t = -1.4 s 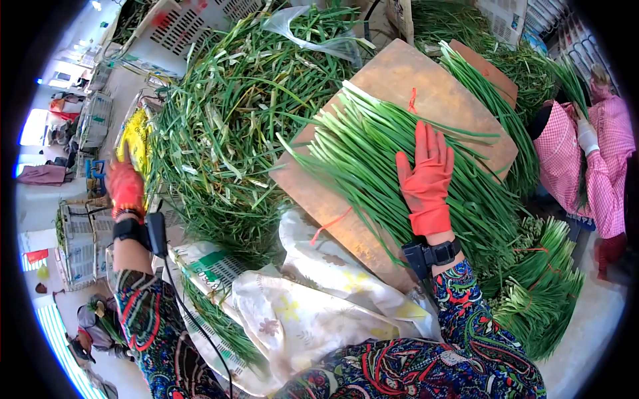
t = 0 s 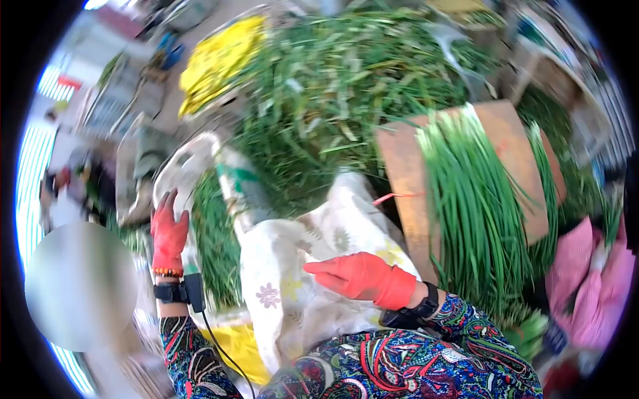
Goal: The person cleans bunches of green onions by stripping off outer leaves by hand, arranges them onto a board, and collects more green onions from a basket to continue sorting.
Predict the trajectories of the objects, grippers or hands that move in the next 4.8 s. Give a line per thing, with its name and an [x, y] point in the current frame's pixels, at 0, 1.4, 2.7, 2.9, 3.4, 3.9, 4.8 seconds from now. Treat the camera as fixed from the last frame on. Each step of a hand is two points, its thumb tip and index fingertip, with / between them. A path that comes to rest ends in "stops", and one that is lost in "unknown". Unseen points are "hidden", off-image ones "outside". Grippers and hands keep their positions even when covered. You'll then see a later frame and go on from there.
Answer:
bunch of green onions: hidden hidden [237, 237] [228, 240] [252, 249] [230, 241] [199, 237]
left hand: [183, 211]/[175, 186] [236, 291]/[234, 292] [244, 273]/[241, 270] [231, 273]/[230, 272] [266, 276]/[258, 271] [233, 275]/[229, 269] [212, 260]/[201, 245]
right hand: [318, 281]/[308, 267] [219, 277]/[214, 266] [233, 268]/[236, 261] [221, 265]/[228, 270] [230, 258]/[234, 265] [227, 264]/[230, 272] [202, 236]/[204, 251]

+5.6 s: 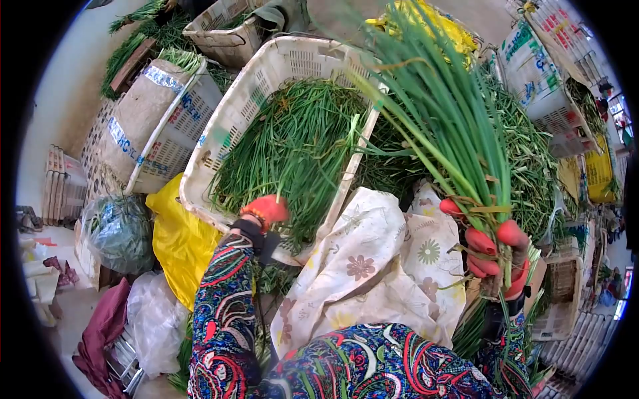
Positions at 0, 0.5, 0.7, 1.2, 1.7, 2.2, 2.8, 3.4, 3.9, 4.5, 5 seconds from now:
bunch of green onions: [459, 145] [483, 141] [493, 138] [472, 164] [358, 242] [344, 331] [402, 245] [403, 204] [486, 182] [457, 210] [390, 216]
left hand: [286, 212]/[283, 206] [359, 128]/[342, 133] [337, 137]/[334, 140] [293, 127]/[298, 115] [390, 315]/[417, 294] [367, 346]/[381, 303] [391, 252]/[395, 266] [411, 192]/[407, 201] [503, 200]/[488, 156] [386, 283]/[388, 263] [343, 275]/[341, 263]
right hand: [508, 226]/[468, 193] [520, 223]/[478, 198] [531, 211]/[487, 200] [502, 218]/[453, 206] [404, 312]/[383, 307] [423, 339]/[405, 334] [462, 190]/[440, 181] [489, 225]/[459, 231] [460, 204]/[437, 179] [506, 207]/[481, 180] [462, 187]/[451, 178]

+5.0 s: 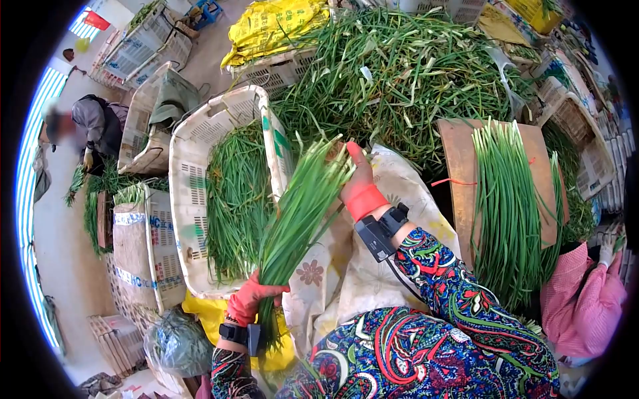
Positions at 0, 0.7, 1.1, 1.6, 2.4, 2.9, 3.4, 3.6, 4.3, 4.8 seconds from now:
bunch of green onions: [298, 219] [296, 231] [302, 233] [302, 236] [296, 241] [297, 239] [292, 238] [291, 237] [294, 233] [296, 232]
left hand: [285, 290]/[282, 281] [275, 297]/[271, 285] [270, 296]/[260, 270] [270, 296]/[261, 267] [287, 308]/[282, 295] [289, 310]/[286, 298] [282, 312]/[284, 310] [277, 310]/[283, 314] stops
right hand: [352, 141]/[338, 141] [402, 70]/[390, 72] [330, 155]/[328, 165] [355, 137]/[350, 146] [348, 216]/[354, 211] [332, 188]/[323, 171] [359, 135]/[352, 144] [396, 89]/[387, 87] [330, 202]/[329, 210] [390, 77]/[380, 78]

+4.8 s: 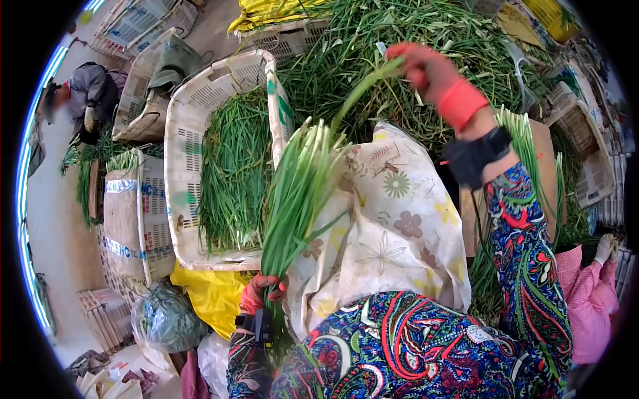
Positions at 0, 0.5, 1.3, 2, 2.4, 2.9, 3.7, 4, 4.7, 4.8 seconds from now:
bunch of green onions: [297, 199] [291, 201] [293, 200] [298, 200] [288, 203] [289, 214] [295, 203] stops
left hand: [272, 280]/[280, 288] [273, 278]/[282, 284] [270, 278]/[282, 282] [276, 277]/[279, 271] [265, 275]/[262, 260] [277, 278]/[270, 259] [283, 277]/[280, 268] stops
right hand: [415, 45]/[404, 46] [317, 172]/[318, 175] [348, 207]/[351, 201] [328, 139]/[323, 137] [381, 54]/[369, 56] [314, 190]/[298, 173] [371, 23]/[362, 23] [398, 54]/[403, 41] [362, 90]/[356, 99] [411, 32]/[402, 36]

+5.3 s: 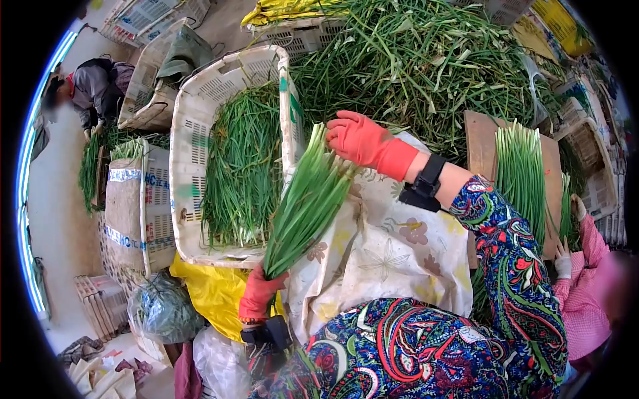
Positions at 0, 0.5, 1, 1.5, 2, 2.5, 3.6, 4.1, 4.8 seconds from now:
bunch of green onions: [305, 207] [298, 206] [300, 206] [302, 202] [303, 204] [304, 206] [347, 204] [350, 211] [317, 248]
left hand: [287, 274]/[280, 260] [292, 278]/[288, 270] [293, 282]/[288, 268] [294, 280]/[291, 266] [292, 277]/[288, 264] [291, 273]/[286, 256] [302, 289]/[311, 257] [324, 268]/[341, 230] [306, 281]/[316, 270]
right hand: [338, 152]/[327, 142] [427, 93]/[427, 77] [328, 191]/[337, 210] [348, 180]/[359, 199] [438, 40]/[425, 44] [327, 165]/[324, 161] [374, 154]/[339, 159] [355, 138]/[307, 167] [322, 228]/[325, 216]

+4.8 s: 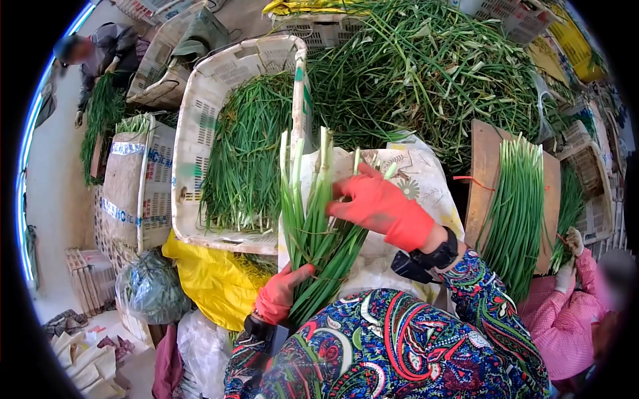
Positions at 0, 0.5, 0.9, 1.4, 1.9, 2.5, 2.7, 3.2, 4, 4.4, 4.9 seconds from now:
bunch of green onions: [319, 234] [324, 233] [318, 224] [306, 221] [317, 226] [324, 233] [336, 234] [327, 236] [334, 234] [318, 228] [314, 232]
left hand: [306, 267]/[316, 257] [317, 266]/[322, 253] [306, 269]/[311, 255] [279, 256]/[317, 261] [300, 268]/[322, 253] [311, 271]/[315, 258] [322, 275]/[325, 255] [313, 276]/[314, 262] [323, 273]/[326, 262] [310, 271]/[310, 257] [309, 267]/[308, 249]
right hand: [331, 211]/[334, 201] [353, 178]/[359, 181] [449, 53]/[457, 42] [366, 167]/[358, 175] [369, 146]/[357, 143] [354, 205]/[350, 194] [354, 205]/[341, 193] [445, 64]/[431, 58] [361, 196]/[360, 193] [416, 53]/[404, 55] [326, 182]/[334, 194]

